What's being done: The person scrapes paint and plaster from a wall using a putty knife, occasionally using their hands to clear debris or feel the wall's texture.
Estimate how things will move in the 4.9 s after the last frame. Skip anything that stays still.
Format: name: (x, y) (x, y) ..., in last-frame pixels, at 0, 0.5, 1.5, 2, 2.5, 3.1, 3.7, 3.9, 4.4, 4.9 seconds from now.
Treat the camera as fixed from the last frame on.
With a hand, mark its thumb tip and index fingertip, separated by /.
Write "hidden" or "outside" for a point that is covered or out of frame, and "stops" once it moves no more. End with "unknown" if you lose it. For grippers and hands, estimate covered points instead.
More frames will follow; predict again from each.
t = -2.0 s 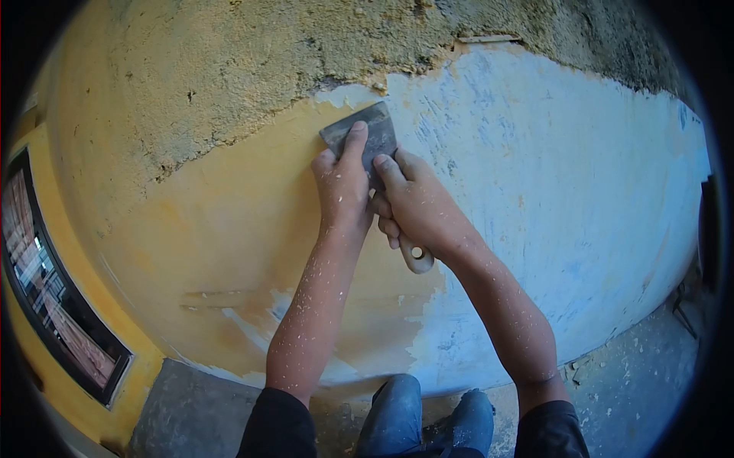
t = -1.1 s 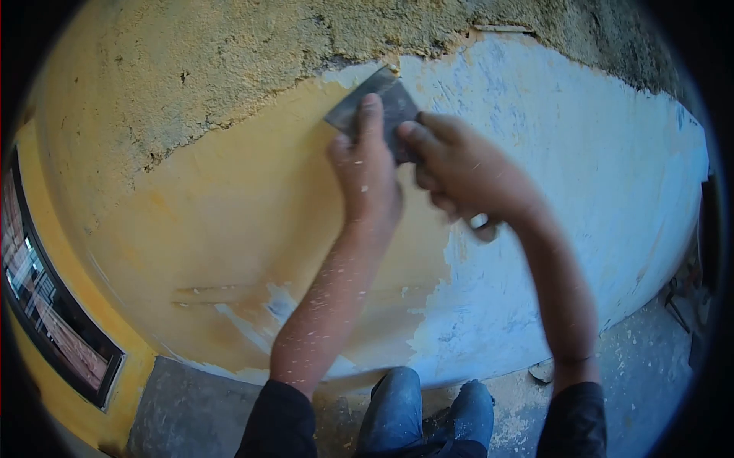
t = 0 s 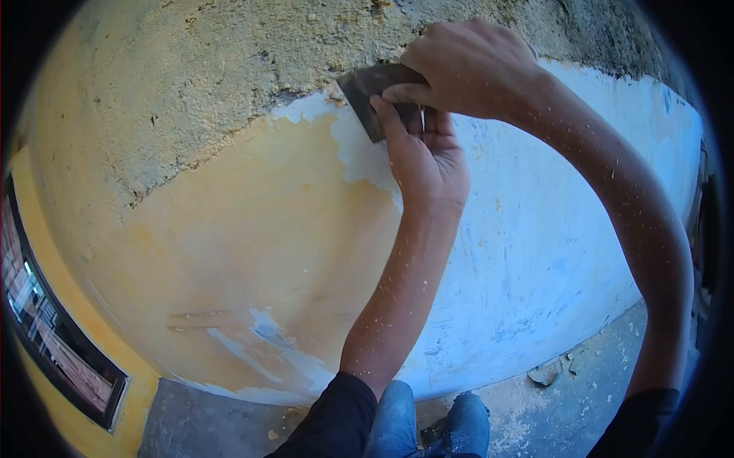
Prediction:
metal putty knife: (404, 92) (446, 145) (409, 346) (405, 314) (414, 344) (414, 308) (414, 331) (417, 319) (424, 314) (423, 313)
left hand: (375, 101)/(399, 87) (419, 151)/(434, 140) (403, 331)/(412, 331) (396, 295)/(407, 302) (406, 325)/(416, 330) (403, 288)/(420, 296) (408, 310)/(420, 317) (410, 298)/(423, 307) (417, 292)/(430, 301) (415, 291)/(428, 302)
right hand: (402, 93)/(436, 71) (456, 150)/(483, 156) (412, 358)/(412, 368) (406, 328)/(408, 342) (422, 361)/(419, 369) (415, 331)/(419, 326) (420, 349)/(419, 361) (422, 336)/(422, 349) (425, 335)/(425, 350) (425, 331)/(426, 344)

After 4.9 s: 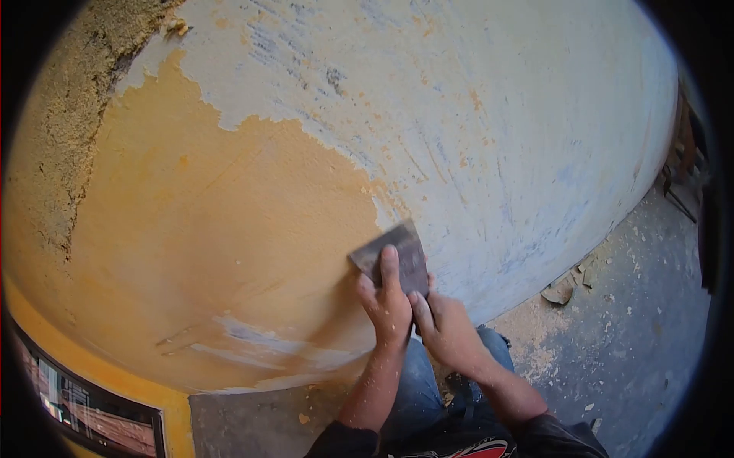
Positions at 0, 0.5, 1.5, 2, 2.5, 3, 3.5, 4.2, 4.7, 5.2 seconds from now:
metal putty knife: (406, 274) (391, 261) (459, 274) (449, 270) (440, 274) (435, 279) (431, 279) (423, 269) (424, 268) (416, 263)
left hand: (386, 249)/(409, 257) (366, 232)/(396, 241) (425, 258)/(441, 244) (418, 252)/(426, 243) (417, 253)/(428, 245) (411, 255)/(423, 249) (409, 258)/(420, 252) (400, 243)/(414, 239) (405, 243)/(417, 238) (395, 240)/(409, 234)
right hand: (414, 298)/(420, 311) (404, 295)/(413, 311) (490, 307)/(490, 279) (480, 295)/(477, 270) (471, 306)/(470, 282) (463, 312)/(463, 284) (459, 314)/(459, 289) (456, 309)/(456, 285) (457, 311)/(457, 286) (449, 306)/(449, 276)

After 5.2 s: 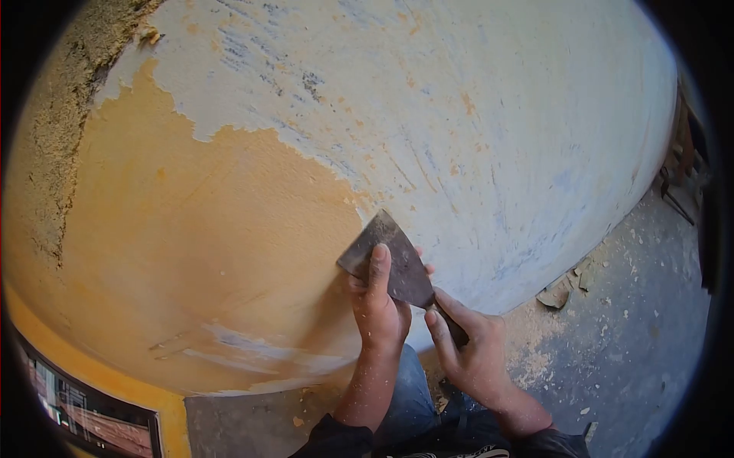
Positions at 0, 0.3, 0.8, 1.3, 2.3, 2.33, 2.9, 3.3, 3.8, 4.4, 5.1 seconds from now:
metal putty knife: (403, 276) (411, 286) (404, 279) (400, 272) (380, 273) (384, 276) (376, 280) (365, 265) (374, 273) (360, 259) (495, 369)
left hand: (380, 252)/(396, 245) (389, 259)/(403, 251) (383, 249)/(400, 245) (378, 242)/(391, 235) (354, 241)/(368, 233) (359, 244)/(373, 237) (350, 240)/(366, 238) (342, 229)/(362, 226) (353, 234)/(370, 231) (333, 224)/(344, 211) outside
right hand: (437, 320)/(437, 289) (442, 327)/(443, 300) (433, 323)/(434, 294) (434, 324)/(434, 294) (417, 328)/(419, 292) (418, 329)/(420, 294) (409, 333)/(411, 294) (403, 321)/(401, 283) (406, 325)/(405, 289) (400, 318)/(400, 283) (515, 386)/(515, 375)

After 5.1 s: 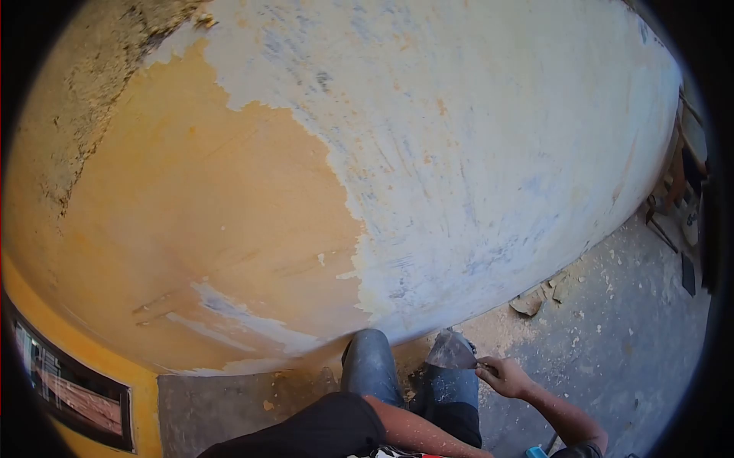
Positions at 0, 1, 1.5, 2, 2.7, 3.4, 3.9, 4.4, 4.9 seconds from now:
metal putty knife: (461, 356) hidden hidden hidden hidden hidden hidden (382, 308) (359, 306)
left hand: outside/(524, 457) outside/(534, 456) (416, 433)/(426, 438) (385, 402)/(391, 408) (334, 387)/(338, 382) (332, 388)/(329, 383) (330, 422)/(327, 417) (339, 338)/(345, 323) (349, 296)/(364, 292)
right hand: (479, 373)/(480, 364) outside outside outside (523, 447)/(525, 446) (543, 329)/(544, 329) (533, 391)/(538, 390) (389, 331)/(387, 337) (369, 325)/(372, 331)

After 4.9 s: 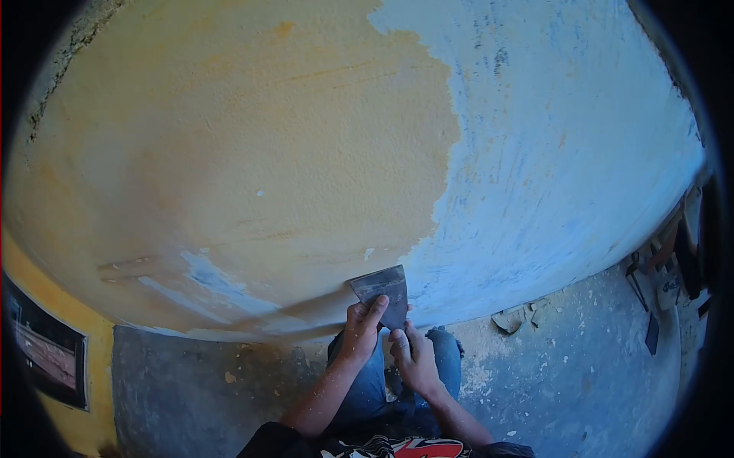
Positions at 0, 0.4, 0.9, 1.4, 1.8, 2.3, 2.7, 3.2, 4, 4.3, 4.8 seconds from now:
metal putty knife: (389, 309) (385, 307) (394, 315) (392, 307) (392, 306) (437, 322) (440, 301) (449, 299) (448, 305) (422, 300) (425, 298)
left hand: (384, 298)/(396, 295) (383, 293)/(393, 290) (390, 301)/(400, 299) (391, 294)/(399, 295) (391, 293)/(401, 295) (421, 323)/(444, 325) (329, 306)/(307, 283) (336, 291)/(304, 271) stops
right hand: (397, 333)/(394, 337) (389, 329)/(383, 337) (401, 336)/(394, 343) (398, 327)/(392, 337) (398, 329)/(393, 337) (483, 330)/(464, 338) (498, 334)/(476, 336) (504, 336)/(484, 338) (476, 328)/(465, 335) (482, 333)/(471, 334) (478, 337)/(468, 336)

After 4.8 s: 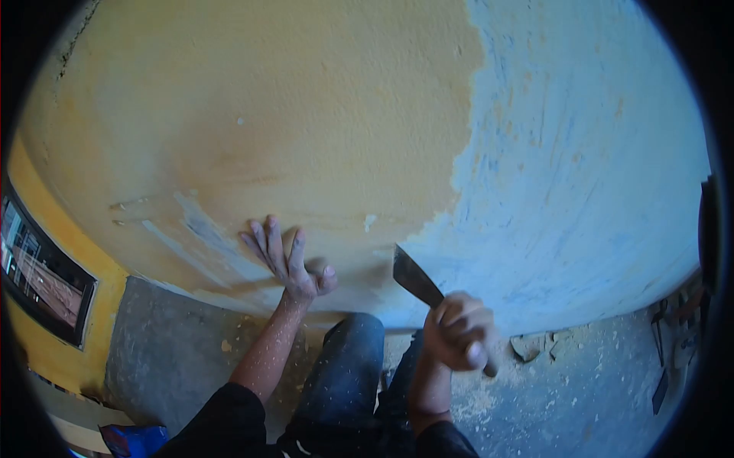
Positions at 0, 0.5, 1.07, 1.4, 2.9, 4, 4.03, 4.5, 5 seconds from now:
metal putty knife: (431, 293) (394, 338) (375, 303) (378, 295) (392, 300) (394, 305) (394, 307) (398, 298) (409, 269)
left hand: (329, 266)/(298, 230) (374, 315)/(412, 300) (384, 277)/(393, 269) (389, 265)/(398, 266) (403, 268)/(408, 277) (406, 273)/(410, 280) (406, 276)/(411, 284) (412, 257)/(418, 264) (425, 234)/(430, 250)
right hand: (487, 358)/(476, 354) (425, 410)/(429, 382) (378, 341)/(368, 342) (380, 335)/(367, 339) (396, 337)/(388, 346) (400, 343)/(393, 344) (400, 345)/(393, 346) (404, 333)/(396, 334) (412, 324)/(404, 327)

